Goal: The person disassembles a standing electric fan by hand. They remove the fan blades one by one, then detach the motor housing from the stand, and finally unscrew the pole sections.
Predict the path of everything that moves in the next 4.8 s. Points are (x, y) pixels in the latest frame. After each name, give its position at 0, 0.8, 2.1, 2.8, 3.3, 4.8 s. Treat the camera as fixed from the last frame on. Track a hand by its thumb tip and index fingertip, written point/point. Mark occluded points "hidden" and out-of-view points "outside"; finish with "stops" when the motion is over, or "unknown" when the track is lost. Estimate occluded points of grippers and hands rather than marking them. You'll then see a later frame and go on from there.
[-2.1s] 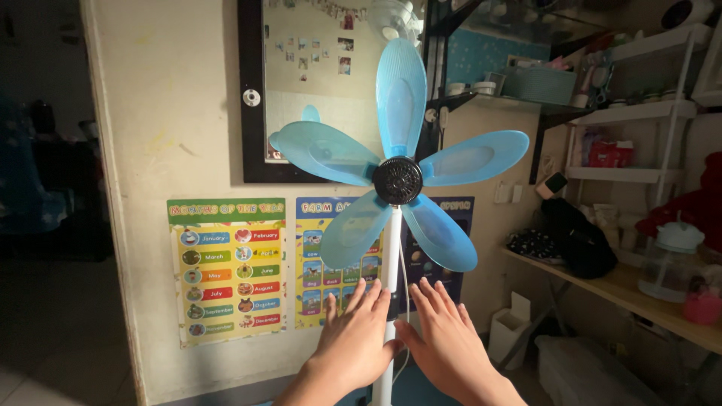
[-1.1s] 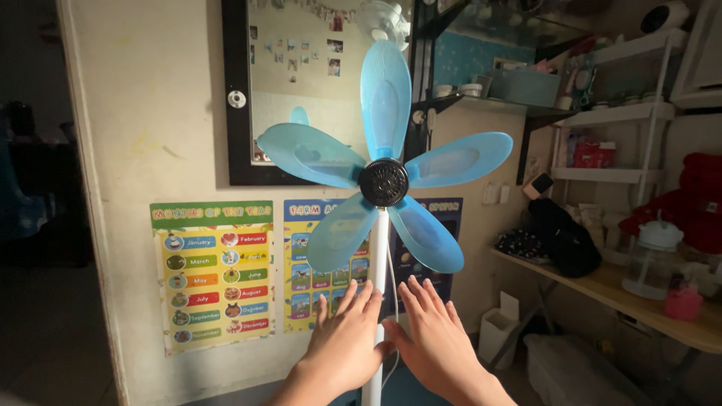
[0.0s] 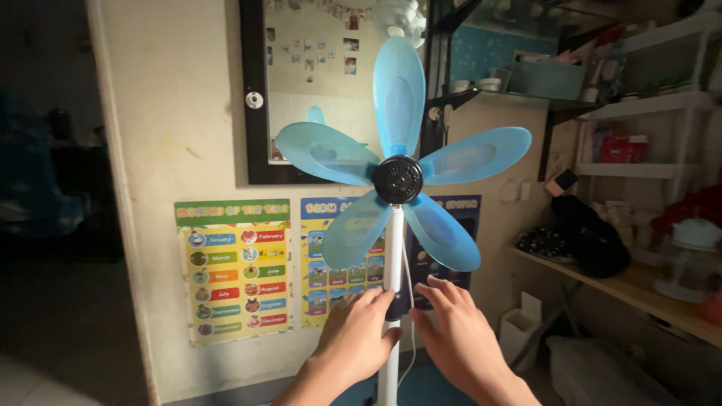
blue fan blade: (325, 152) (325, 152) (326, 142) (326, 139) (315, 137) hidden
left hand: (399, 334)/(392, 291) (395, 333)/(393, 332) (369, 162)/(365, 156) (366, 160)/(370, 161) (357, 152)/(362, 156) (295, 352)/(290, 358)
right hand: (416, 316)/(418, 285) (441, 216)/(445, 202) (396, 192)/(420, 204) (393, 189)/(422, 201) (390, 192)/(422, 203) (396, 181)/(419, 160)

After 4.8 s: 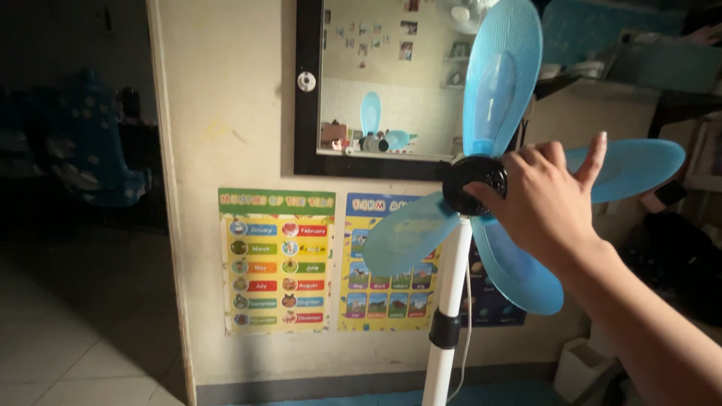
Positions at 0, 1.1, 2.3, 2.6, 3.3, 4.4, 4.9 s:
blue fan blade: (501, 77) (474, 167) (503, 67) (506, 68) (535, 54) outside outside
left hand: (330, 367)/(324, 371) (467, 153)/(454, 150) (501, 132)/(476, 145) (502, 132)/(475, 146) (509, 110)/(501, 125) outside outside
right hand: (473, 193)/(505, 167) (473, 202)/(493, 182) (475, 202)/(511, 166) (478, 204)/(512, 162) (482, 206)/(504, 160) unknown

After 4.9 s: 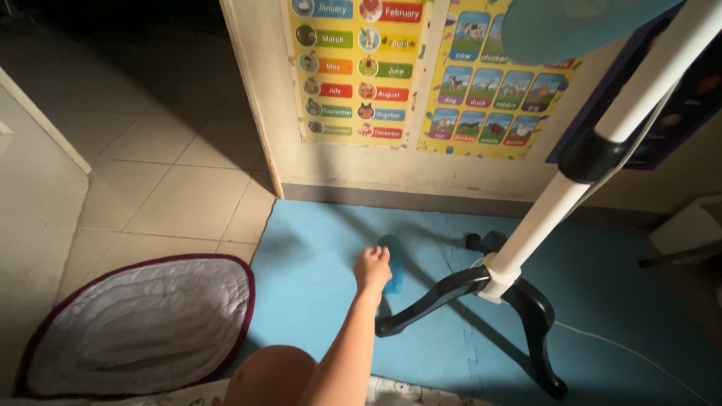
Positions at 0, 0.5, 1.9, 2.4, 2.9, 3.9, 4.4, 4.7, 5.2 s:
blue fan blade: hidden hidden hidden hidden hidden outside (391, 280) (408, 294) hidden
white fan stand with black motor head: hidden hidden outside outside outside (649, 148) (658, 148) (665, 148) (677, 147)
left hand: (388, 247)/(386, 250) outside unknown

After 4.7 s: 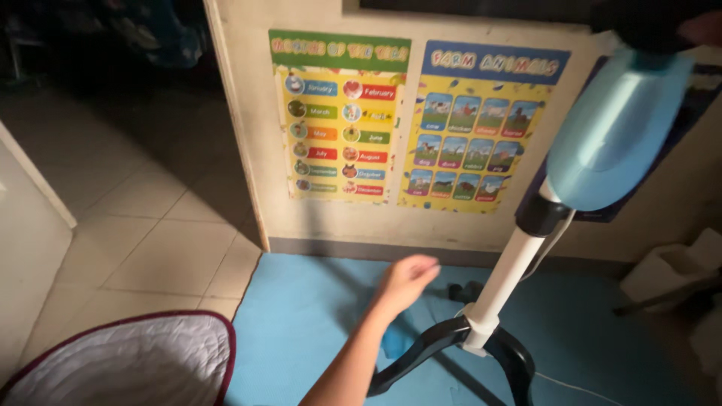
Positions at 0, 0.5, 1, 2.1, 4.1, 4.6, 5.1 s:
blue fan blade: (616, 130) (616, 130) (536, 68) outside (403, 345) hidden hidden
white fan stand with black motor head: (563, 209) (566, 209) (626, 109) (653, 104) hidden (630, 102) (631, 104)
left hand: (435, 269)/(432, 260) (651, 9)/(600, 25) (577, 23)/outside outside (473, 201)/(477, 195) outside/(607, 7) outside

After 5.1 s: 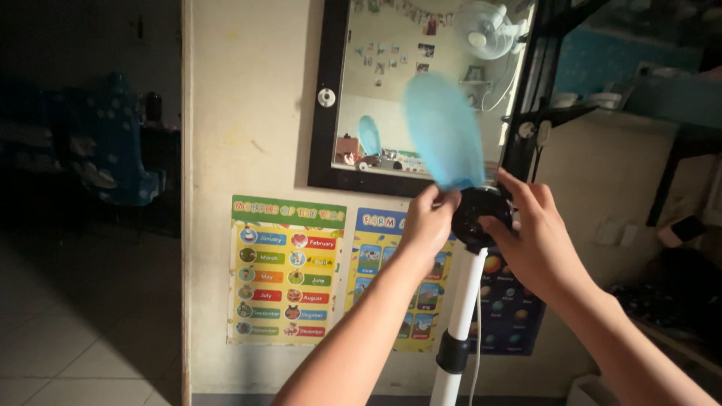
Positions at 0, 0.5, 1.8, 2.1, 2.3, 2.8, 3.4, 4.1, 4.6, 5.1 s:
blue fan blade: (443, 131) (468, 110) outside outside outside hidden hidden hidden hidden hidden
white fan stand with black motor head: (465, 293) (465, 291) hidden hidden (453, 308) (457, 291) (460, 288) (463, 289) (465, 290) (471, 267)
left hand: (458, 189)/(461, 192) (464, 162)/(459, 169) outside (356, 405)/(349, 393) (399, 334)/(396, 323) (469, 334)/(456, 324) (463, 332)/(459, 326) (464, 328)/(456, 316) (475, 327)/(458, 322) (484, 305)/(467, 297)

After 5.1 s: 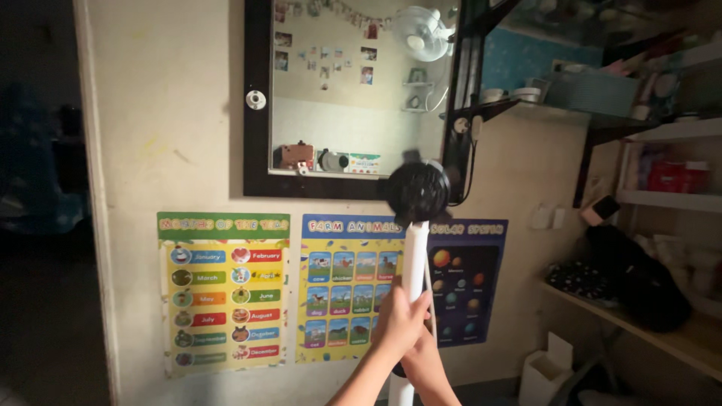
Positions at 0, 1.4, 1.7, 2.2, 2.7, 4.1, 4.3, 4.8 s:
white fan stand with black motor head: (414, 259) (419, 224) (420, 222) (418, 222) (421, 219) (422, 229) (421, 225) (414, 222)
left hand: (428, 294)/(412, 289) (424, 281)/(408, 278) (432, 292)/(420, 291) (423, 284)/(411, 280) (433, 295)/(421, 293) (430, 314)/(409, 303) (426, 310)/(406, 305) (419, 306)/(413, 302)
right hand: (389, 333)/(391, 320) (391, 335)/(396, 316) (390, 340)/(396, 322) (388, 340)/(390, 336) (386, 339)/(389, 333) (389, 330)/(396, 312) (391, 329)/(395, 311) (387, 337)/(393, 317)

